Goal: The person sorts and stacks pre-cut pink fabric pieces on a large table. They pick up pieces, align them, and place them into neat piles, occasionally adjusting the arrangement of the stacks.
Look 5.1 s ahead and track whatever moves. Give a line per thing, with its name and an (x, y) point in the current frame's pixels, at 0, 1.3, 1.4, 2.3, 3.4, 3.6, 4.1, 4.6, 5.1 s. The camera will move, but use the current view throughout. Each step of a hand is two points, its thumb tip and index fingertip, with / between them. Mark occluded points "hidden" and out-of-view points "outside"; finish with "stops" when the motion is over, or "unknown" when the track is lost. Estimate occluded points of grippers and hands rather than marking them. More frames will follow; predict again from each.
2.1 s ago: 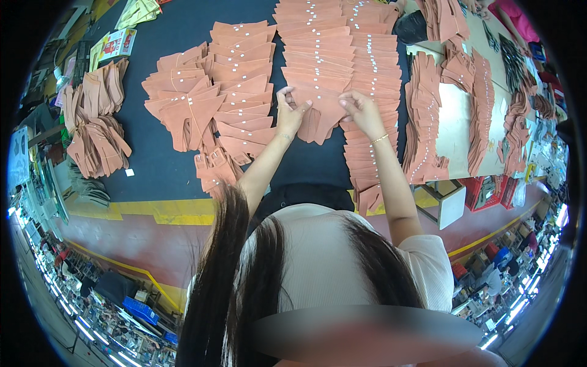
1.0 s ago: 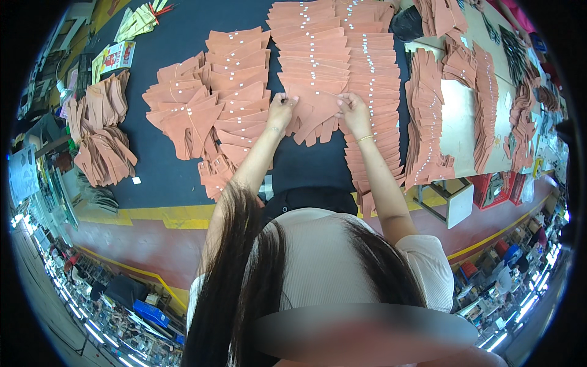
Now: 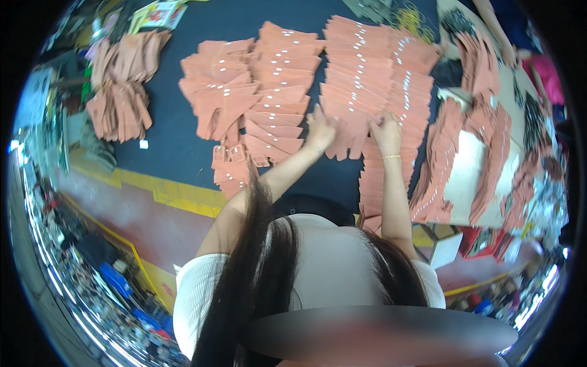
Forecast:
bundle of pink fabric pieces: (223, 108) (211, 122) (199, 133) (274, 201) (298, 190) (310, 187) (319, 184) (337, 189) (312, 196)
thin rubber band: hidden hidden hidden (295, 160) (395, 171) hidden hidden hidden hidden
left hand: (336, 119)/(318, 106) (213, 128)/(210, 103) (207, 132)/(197, 109) (288, 185)/(270, 150) (291, 202)/(287, 172) (301, 203)/(298, 170) (318, 187)/(326, 162) (291, 167)/(322, 153) (275, 158)/(299, 152)
right hand: (371, 120)/(380, 120) (308, 134)/(308, 129) (282, 143)/(281, 135) (299, 181)/(302, 186) (392, 171)/(394, 177) (424, 113)/(431, 112) (358, 165)/(336, 148) (360, 186)/(362, 160) (334, 197)/(340, 181)

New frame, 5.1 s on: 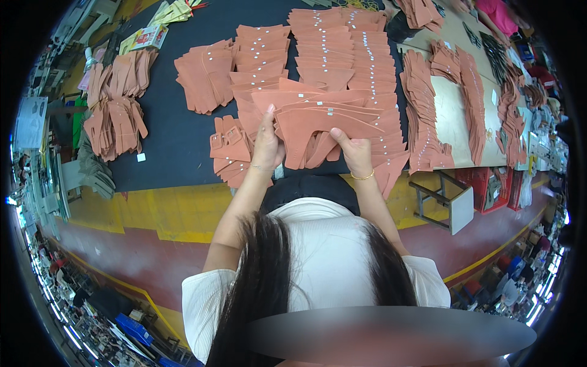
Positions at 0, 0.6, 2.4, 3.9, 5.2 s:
bundle of pink fabric pieces: (310, 124) (259, 123) (203, 154) stops
small stack of pink fabric pieces: hidden (316, 139) (322, 160) (314, 159) (321, 161)
left hand: (268, 105)/(289, 102) (230, 118)/(245, 107) (200, 162)/(186, 153) (192, 162)/(184, 161) (195, 162)/(193, 158)
right hand: (331, 130)/(333, 119) (339, 148)/(352, 131) (341, 153)/(359, 147) (330, 158)/(343, 153) (337, 159)/(345, 162)

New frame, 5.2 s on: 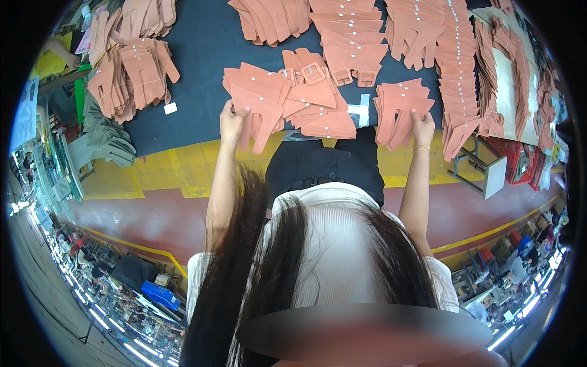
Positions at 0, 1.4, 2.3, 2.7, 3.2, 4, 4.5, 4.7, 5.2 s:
pink slotted fabric piece: (256, 108) (253, 113) (197, 119) (201, 113) stops
pink slotted fabric piece: (404, 112) (405, 118) (254, 92) (254, 92) (257, 91) (254, 92) (364, 89) (411, 45) (408, 35)
left hand: (247, 107)/(243, 102) (245, 103)/(242, 100) (191, 118)/(192, 115) (207, 104)/(195, 99) (246, 92)/(236, 87) (247, 90)/(234, 82) (240, 108)/(230, 98) (247, 110)/(236, 101) (248, 114)/(236, 106)
right hand: (411, 110)/(417, 115) (417, 121)/(424, 112) (281, 90)/(282, 87) (281, 85)/(284, 84) (280, 86)/(285, 75) (273, 85)/(275, 81) (390, 77)/(389, 71) (419, 37)/(420, 36) (423, 27)/(424, 27)

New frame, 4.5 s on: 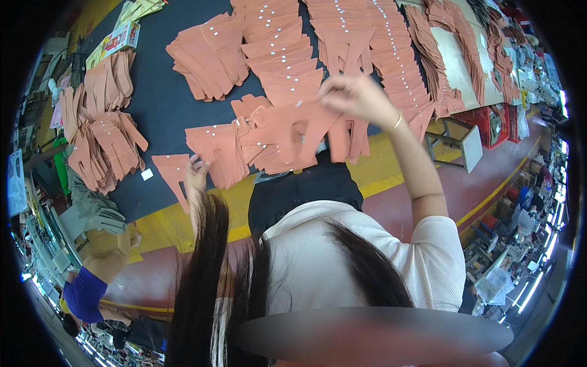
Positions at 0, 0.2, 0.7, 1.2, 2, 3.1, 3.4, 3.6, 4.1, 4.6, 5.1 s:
pink slotted fabric piece: (298, 126) (342, 61) (341, 50) (346, 50) (346, 50) (346, 50) (346, 50) (346, 50) (346, 50) (346, 50) hidden
pink slotted fabric piece: hidden hidden hidden hidden (348, 124) (271, 175) (241, 190) (207, 161) (237, 138) (349, 106) (347, 54)
pink slotted fabric piece: hidden hidden hidden (213, 152) (221, 146) (219, 144) (202, 116) (232, 116) (244, 130) (338, 110) (343, 58)
left hand: (208, 162)/(197, 154) (215, 163)/(203, 156) (216, 166)/(204, 161) (210, 164)/(197, 161) (213, 158)/(206, 157) (208, 132)/(202, 132) (195, 115)/(189, 116) (212, 116)/(213, 114) (244, 116)/(247, 112) (253, 128)/(256, 127) (242, 150)/(244, 148)
right hand: (326, 101)/(324, 95) (352, 48)/(353, 46) (355, 36)/(357, 34) (357, 69)/(357, 66) (364, 111)/(363, 101) (321, 164)/(318, 160) (277, 171)/(273, 165) (243, 145)/(243, 138) (269, 114)/(263, 100) (364, 87)/(363, 85) (351, 38)/(351, 37)

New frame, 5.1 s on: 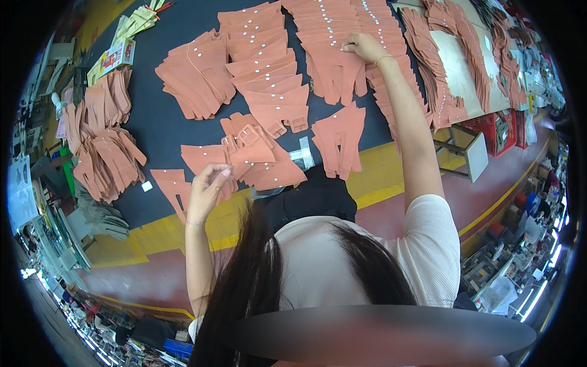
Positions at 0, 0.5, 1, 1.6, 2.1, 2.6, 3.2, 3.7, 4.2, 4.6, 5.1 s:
pink slotted fabric piece: hidden hidden hidden hidden hidden (212, 163) (215, 159) (184, 185) (171, 223) (174, 215) (179, 210)
pink slotted fabric piece: hidden hidden hidden hidden hidden (341, 138) (342, 135) (296, 193) (205, 164) stops
left hand: (228, 171)/(230, 168) (239, 168)/(239, 164) (238, 172)/(237, 166) (240, 177)/(238, 170) (236, 178)/(234, 172) (211, 175)/(201, 171) (214, 170)/(202, 171) (177, 196)/(174, 189) (162, 233)/(159, 227) (167, 228)/(164, 221) (171, 222)/(170, 216)
right hand: (343, 48)/(344, 46) (344, 47)/(346, 42) (352, 53)/(354, 49) (353, 50)/(355, 46) (351, 65)/(356, 59) (349, 120)/(347, 109) (355, 117)/(353, 109) (307, 183)/(300, 180) (214, 146)/(213, 140) (217, 140)/(216, 136) (213, 147)/(212, 143)

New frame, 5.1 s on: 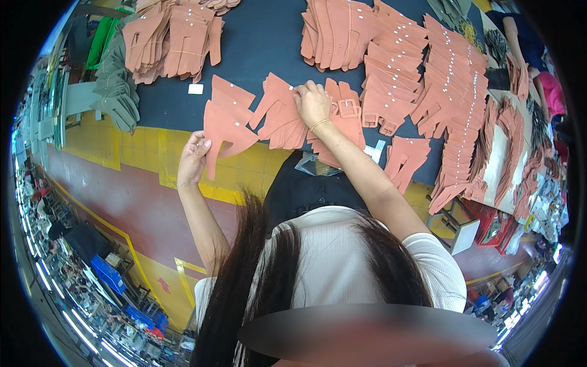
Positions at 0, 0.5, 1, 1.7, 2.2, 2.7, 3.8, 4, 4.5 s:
pink slotted fabric piece: (226, 132) (226, 121) (251, 112) (261, 115) (266, 126) (279, 149) (258, 117) (260, 115) (309, 131)
pink slotted fabric piece: (278, 103) (326, 136) (432, 108) (434, 106) (436, 110) stops
pink slotted fabric piece: hidden hidden hidden (394, 158) (394, 158) (403, 157) (389, 177) (387, 175) (311, 128)
left hand: (209, 140)/(209, 133) (207, 127)/(209, 121) (234, 114)/(233, 108) (243, 117)/(243, 110) (248, 130)/(255, 120) (268, 152)/(272, 138) (253, 119)/(253, 117) (255, 114)/(256, 112) (284, 110)/(297, 107)
right hand: (296, 95)/(297, 92) (350, 144)/(349, 139) (444, 103)/(444, 102) (447, 99)/(450, 96) (408, 154)/(413, 140) (416, 155)/(416, 151) (400, 173)/(399, 171) (397, 176)/(396, 172) (345, 131)/(343, 119)

